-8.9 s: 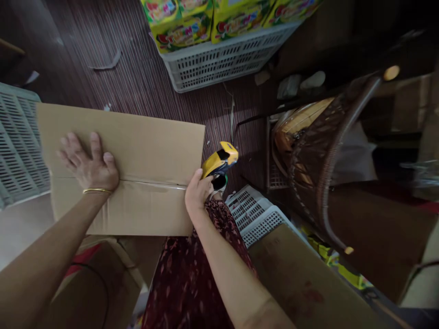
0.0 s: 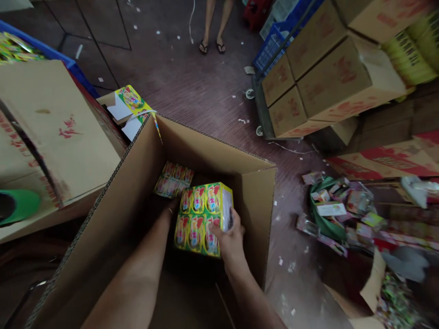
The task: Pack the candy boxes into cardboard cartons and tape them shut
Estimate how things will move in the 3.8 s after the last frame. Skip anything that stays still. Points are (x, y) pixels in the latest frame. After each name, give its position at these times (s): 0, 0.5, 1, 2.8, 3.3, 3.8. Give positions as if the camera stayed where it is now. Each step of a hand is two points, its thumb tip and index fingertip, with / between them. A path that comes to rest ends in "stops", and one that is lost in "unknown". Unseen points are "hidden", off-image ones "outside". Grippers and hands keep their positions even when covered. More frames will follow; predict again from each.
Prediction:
brown cardboard carton: (168, 238) (168, 238) (177, 214) (197, 165) stops
yellow-green candy box: (202, 218) (202, 191) (205, 192) hidden hidden hidden
left hand: (182, 193)/(189, 197) (195, 187)/(196, 185) (194, 186)/(192, 178) unknown
right hand: (215, 224)/(233, 211) (240, 216)/(262, 193) (268, 221)/(277, 199) unknown

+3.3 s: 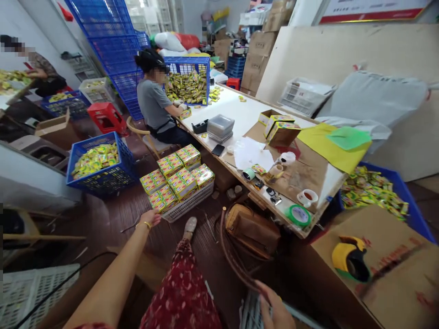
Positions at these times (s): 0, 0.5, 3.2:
yellow-green candy box: (170, 165) (171, 155) hidden
left hand: (161, 208)/(161, 209) (169, 158)/(165, 157) unknown
right hand: (252, 278)/(247, 269) (193, 182)/(197, 192) unknown

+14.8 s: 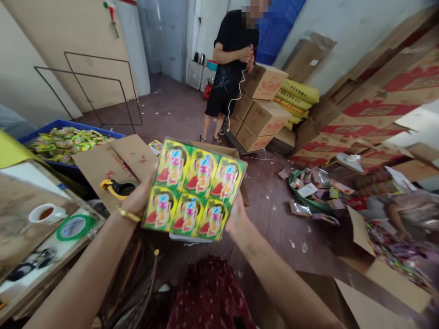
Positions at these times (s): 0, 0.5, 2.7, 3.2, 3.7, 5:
yellow-green candy box: (194, 190) (217, 162) (215, 179) (215, 179) (213, 167) hidden
left hand: (161, 165)/(181, 174) (206, 151)/(213, 160) (205, 186)/(208, 189) unknown
right hand: (228, 177)/(205, 184) (232, 153)/(222, 158) (221, 172)/(225, 168) (215, 183)/(216, 179) (218, 166)/(217, 168) outside/(158, 328)

